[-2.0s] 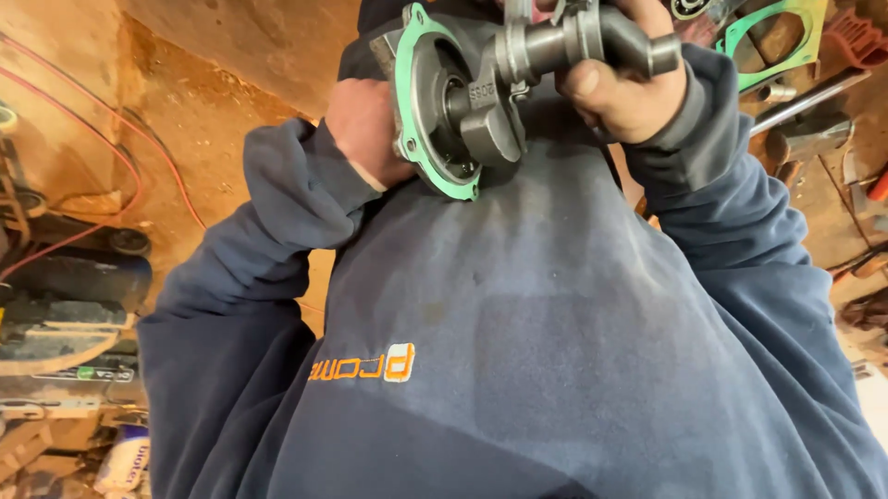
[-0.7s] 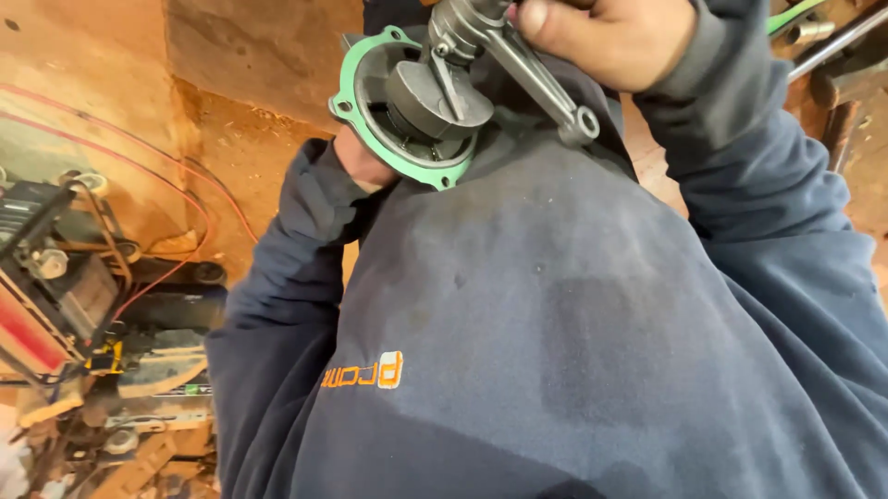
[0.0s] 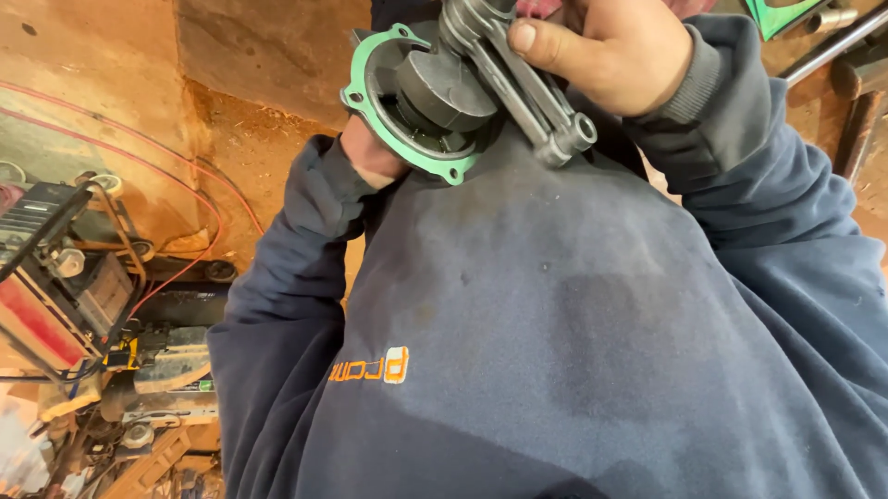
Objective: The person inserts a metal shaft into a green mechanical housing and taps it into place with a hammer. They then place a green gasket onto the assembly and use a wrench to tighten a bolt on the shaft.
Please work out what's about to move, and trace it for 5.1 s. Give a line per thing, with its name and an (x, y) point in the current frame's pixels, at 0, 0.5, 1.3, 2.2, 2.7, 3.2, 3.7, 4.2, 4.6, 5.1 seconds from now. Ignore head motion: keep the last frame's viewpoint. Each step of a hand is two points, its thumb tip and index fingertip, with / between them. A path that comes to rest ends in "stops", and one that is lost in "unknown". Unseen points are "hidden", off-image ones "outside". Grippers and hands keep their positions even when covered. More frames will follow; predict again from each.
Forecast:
metal crankshaft assembly with connecting rods and green-gasketed housing: (451, 80) (444, 83) (448, 80) (436, 84) (452, 95) (461, 100) (473, 101) (472, 98) (479, 96) (488, 81)
left hand: (441, 120)/(449, 88) (422, 94)/(436, 73) (433, 110)/(447, 81) (396, 85)/(420, 72) (412, 108)/(430, 90) (431, 133)/(442, 105) (442, 146)/(446, 112) (438, 141)/(441, 108) (446, 137)/(450, 104) (458, 131)/(465, 98)
right hand: (517, 36)/(517, 19) (498, 70)/(489, 17) (559, 43)/(593, 61) (613, 27)/(624, 14) (626, 52)/(618, 23) (581, 51)/(576, 23) (595, 61)/(555, 50) (570, 40)/(560, 52) (580, 47)/(567, 40) (580, 35)/(533, 14)

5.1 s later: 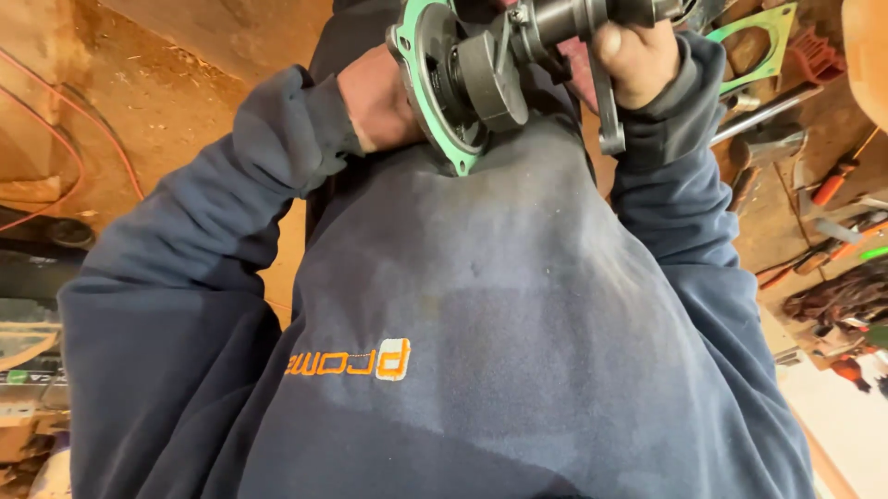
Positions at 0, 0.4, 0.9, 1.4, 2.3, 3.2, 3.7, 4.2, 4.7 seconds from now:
metal crankshaft assembly with connecting rods and green-gasketed housing: (497, 72) (495, 65) (504, 65) (501, 94) (518, 105) (516, 100) (461, 74) (443, 47) (432, 57)
left hand: (449, 117)/(463, 85) (452, 109)/(469, 74) (458, 132)/(478, 107) (447, 137)/(466, 105) (439, 142)/(432, 131) (453, 144)/(454, 129) (444, 108)/(458, 78) (412, 93)/(431, 61) (410, 100)/(427, 67)
right hand: (604, 49)/(558, 19) (594, 21)/(565, 3) (615, 31)/(551, 15) (620, 54)/(551, 2) (613, 99)/outside (588, 122)/(562, 12) (538, 95)/(553, 34) (553, 129)/(556, 26) (494, 178)/(503, 60)

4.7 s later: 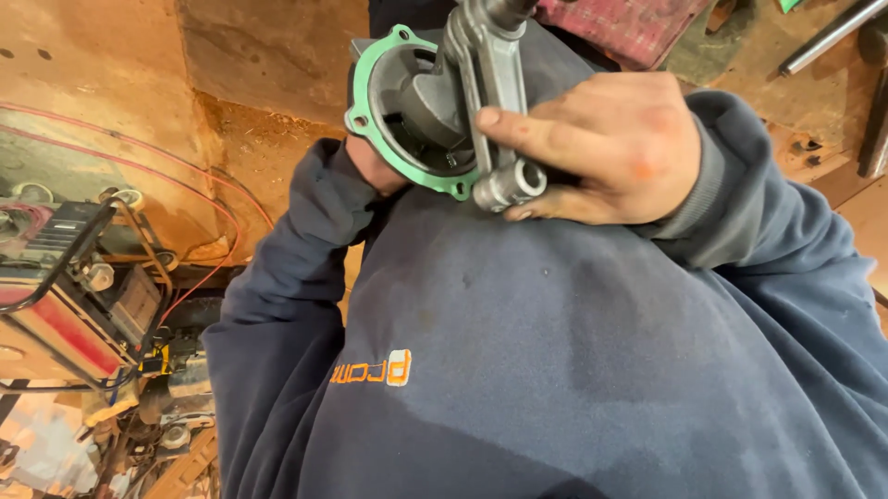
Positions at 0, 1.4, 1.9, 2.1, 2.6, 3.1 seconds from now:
metal crankshaft assembly with connecting rods and green-gasketed housing: (447, 105) (429, 121) (421, 118) (419, 120) (413, 103) (397, 68)
left hand: (448, 135)/(455, 101) (458, 137)/(454, 99) (455, 138)/(456, 107) (456, 148)/(457, 114) (445, 143)/(446, 112) (447, 112)/(437, 56)
right hand: (517, 210)/(490, 115) (478, 205)/(453, 152) (469, 234)/(418, 157) (463, 233)/(423, 170) (447, 203)/(416, 119) (429, 122)/outside

